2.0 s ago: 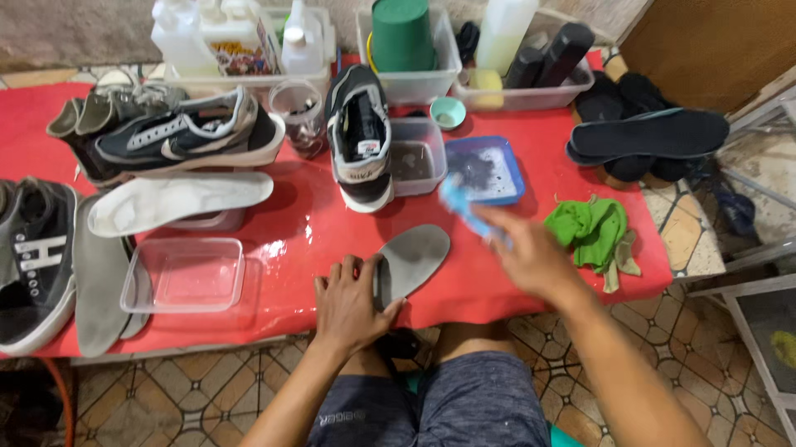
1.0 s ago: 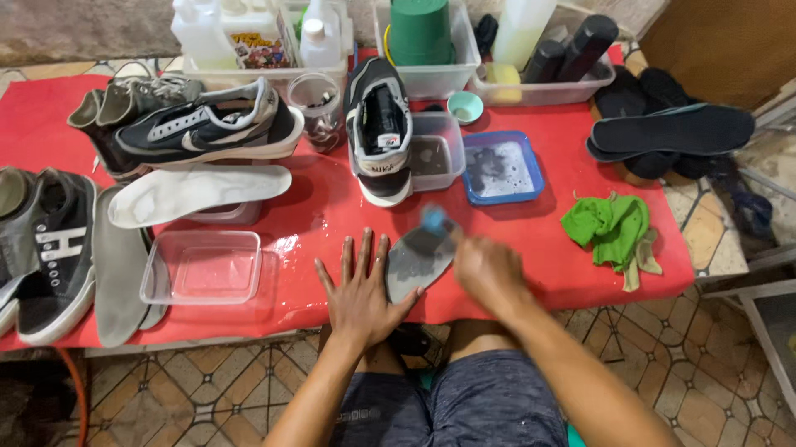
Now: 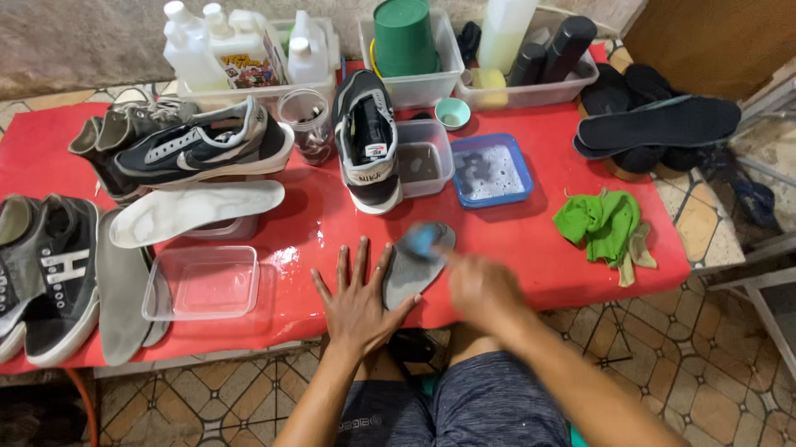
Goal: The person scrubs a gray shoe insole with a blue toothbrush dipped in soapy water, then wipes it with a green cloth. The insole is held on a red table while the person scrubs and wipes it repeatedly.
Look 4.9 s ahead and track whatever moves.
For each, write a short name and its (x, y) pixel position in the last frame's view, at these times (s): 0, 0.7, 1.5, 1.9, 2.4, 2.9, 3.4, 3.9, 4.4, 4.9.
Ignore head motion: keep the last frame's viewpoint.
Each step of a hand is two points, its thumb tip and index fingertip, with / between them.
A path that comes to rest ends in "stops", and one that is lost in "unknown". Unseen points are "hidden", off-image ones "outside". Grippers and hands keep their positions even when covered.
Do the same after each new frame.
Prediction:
blue toothbrush: (438, 250) (482, 214) (514, 174) (447, 269) (466, 253) (456, 263) (437, 282) (474, 242) (445, 265) (438, 269)
left hand: (417, 298)/(388, 245) (413, 301)/(383, 251) (414, 295)/(382, 243) (411, 294)/(382, 245) (407, 296)/(380, 246) (404, 294)/(377, 244) (407, 296)/(379, 245) (408, 293)/(376, 244) stops
right hand: (459, 274)/(465, 276) (505, 244)/(487, 215) (528, 192)/(513, 167) (482, 296)/(477, 288) (477, 280)/(484, 269) (480, 284)/(481, 276) (461, 306)/(429, 283) (483, 267)/(474, 251) (475, 293)/(475, 284) (451, 287)/(454, 283)

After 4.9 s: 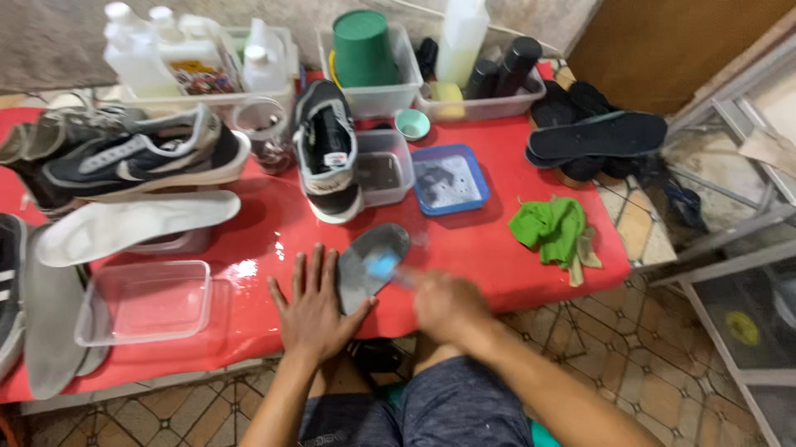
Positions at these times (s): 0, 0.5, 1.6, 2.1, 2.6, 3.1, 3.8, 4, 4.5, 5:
gray shoe insole: (363, 272) (364, 274) (362, 274) (360, 275) (367, 299) (342, 285) (353, 278) stops
blue toothbrush: (400, 276) (424, 248) (377, 288) (423, 253) (469, 209) (453, 183) (390, 282) (404, 260) (361, 288) (379, 258)
left hand: (372, 301)/(335, 251) (370, 304)/(334, 250) (370, 305)/(327, 255) (371, 306)/(327, 256) (356, 297)/(338, 283) (374, 316)/(384, 317) (363, 303)/(324, 256) stops
right hand: (414, 293)/(417, 289) (441, 269)/(427, 256) (402, 308)/(375, 287) (447, 276)/(439, 267) (483, 231)/(468, 206) (472, 195)/(451, 176) (418, 306)/(388, 285) (411, 281)/(419, 277) (381, 308)/(363, 289) (406, 273)/(411, 270)

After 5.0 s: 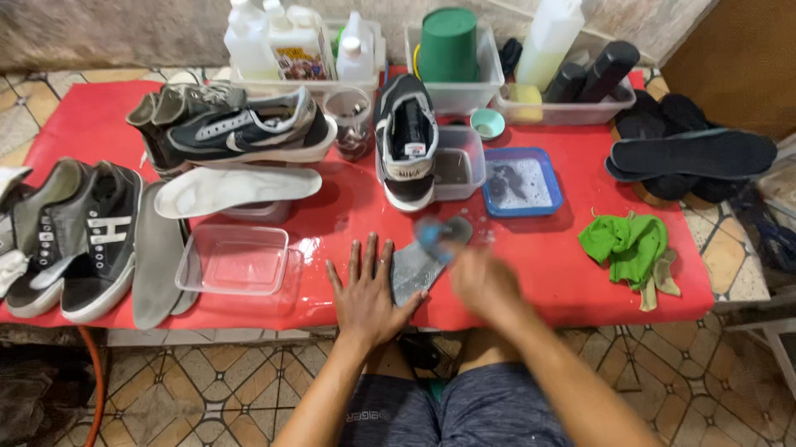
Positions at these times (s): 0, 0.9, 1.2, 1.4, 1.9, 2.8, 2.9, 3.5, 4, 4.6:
blue toothbrush: (443, 250) (471, 237) (475, 231) (460, 253) (445, 257) (448, 243) (416, 284) (412, 282) (477, 243) (484, 254)
right hand: (467, 268)/(473, 266) (482, 260)/(477, 255) (485, 254)/(479, 248) (478, 276)/(482, 271) (465, 285)/(463, 284) (456, 264)/(449, 251) (436, 305)/(412, 283) (432, 304)/(407, 281) (485, 264)/(474, 252) (498, 282)/(479, 265)

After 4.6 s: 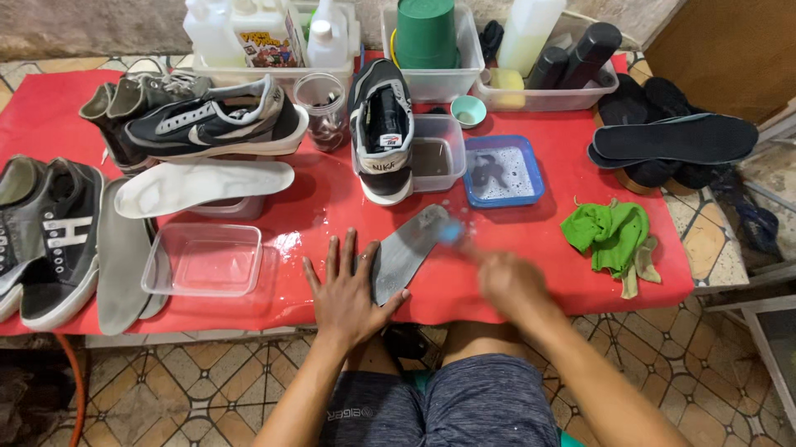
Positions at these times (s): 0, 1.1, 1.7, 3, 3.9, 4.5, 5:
blue toothbrush: (466, 247) (423, 265) (417, 255) (434, 262) (406, 266) (427, 264) (473, 226)
right hand: (481, 275)/(462, 258) (443, 281)/(414, 262) (431, 280)/(438, 281) (451, 282)/(422, 260) (427, 284)/(403, 266) (441, 287)/(449, 290) (489, 252)/(471, 232)

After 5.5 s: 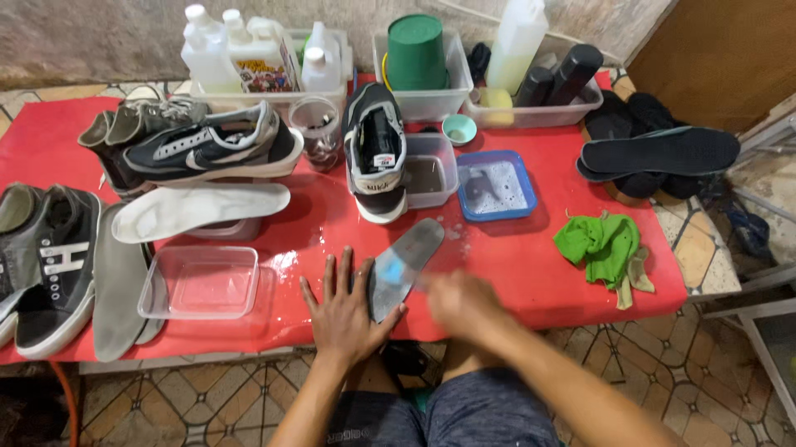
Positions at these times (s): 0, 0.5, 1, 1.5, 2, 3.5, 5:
gray shoe insole: (397, 271) (395, 272) (407, 296) (416, 303) (414, 305) (401, 275) (411, 278)
blue toothbrush: (414, 281) (464, 239) (519, 197) (523, 177) (538, 186) (466, 259) (482, 244)
left hand: (402, 309)/(371, 259) (403, 308)/(371, 261) (383, 296)/(380, 287) (383, 291)/(379, 300) (400, 302)/(389, 308) (409, 304)/(377, 253) (410, 311)/(396, 263)
right hand: (428, 301)/(435, 296) (480, 262)/(462, 238) (544, 211)/(516, 189) (538, 194)/(522, 167) (547, 208)/(543, 176) (478, 283)/(488, 281) (498, 268)/(483, 258)

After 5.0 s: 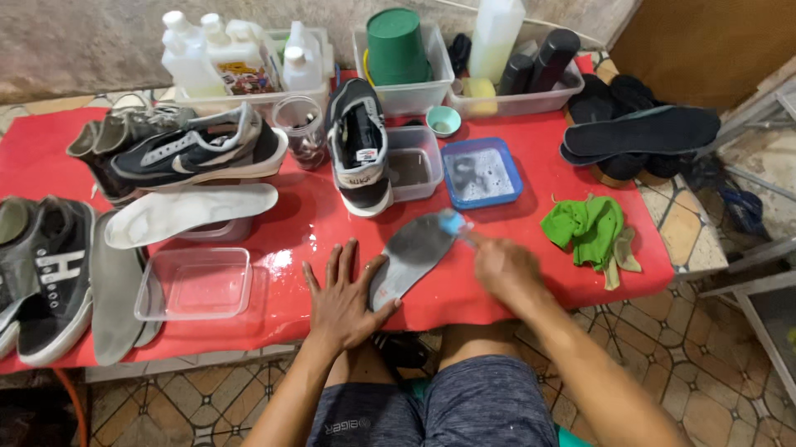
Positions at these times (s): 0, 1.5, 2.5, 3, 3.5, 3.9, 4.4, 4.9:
blue toothbrush: (468, 233) (414, 261) (420, 262) (402, 270) (439, 239) (448, 245) (450, 270) (446, 261)
left hand: (399, 303)/(383, 257) (398, 304)/(377, 256) (398, 303)/(369, 255) (399, 303)/(363, 252) (400, 305)/(365, 253) (399, 303)/(374, 253) (399, 302)/(380, 251) (401, 301)/(381, 251)
right hand: (484, 256)/(470, 247) (433, 278)/(425, 271) (442, 286)/(437, 275) (422, 292)/(408, 287) (450, 266)/(441, 248) (452, 270)/(455, 271) (467, 294)/(459, 289) (464, 280)/(447, 272)

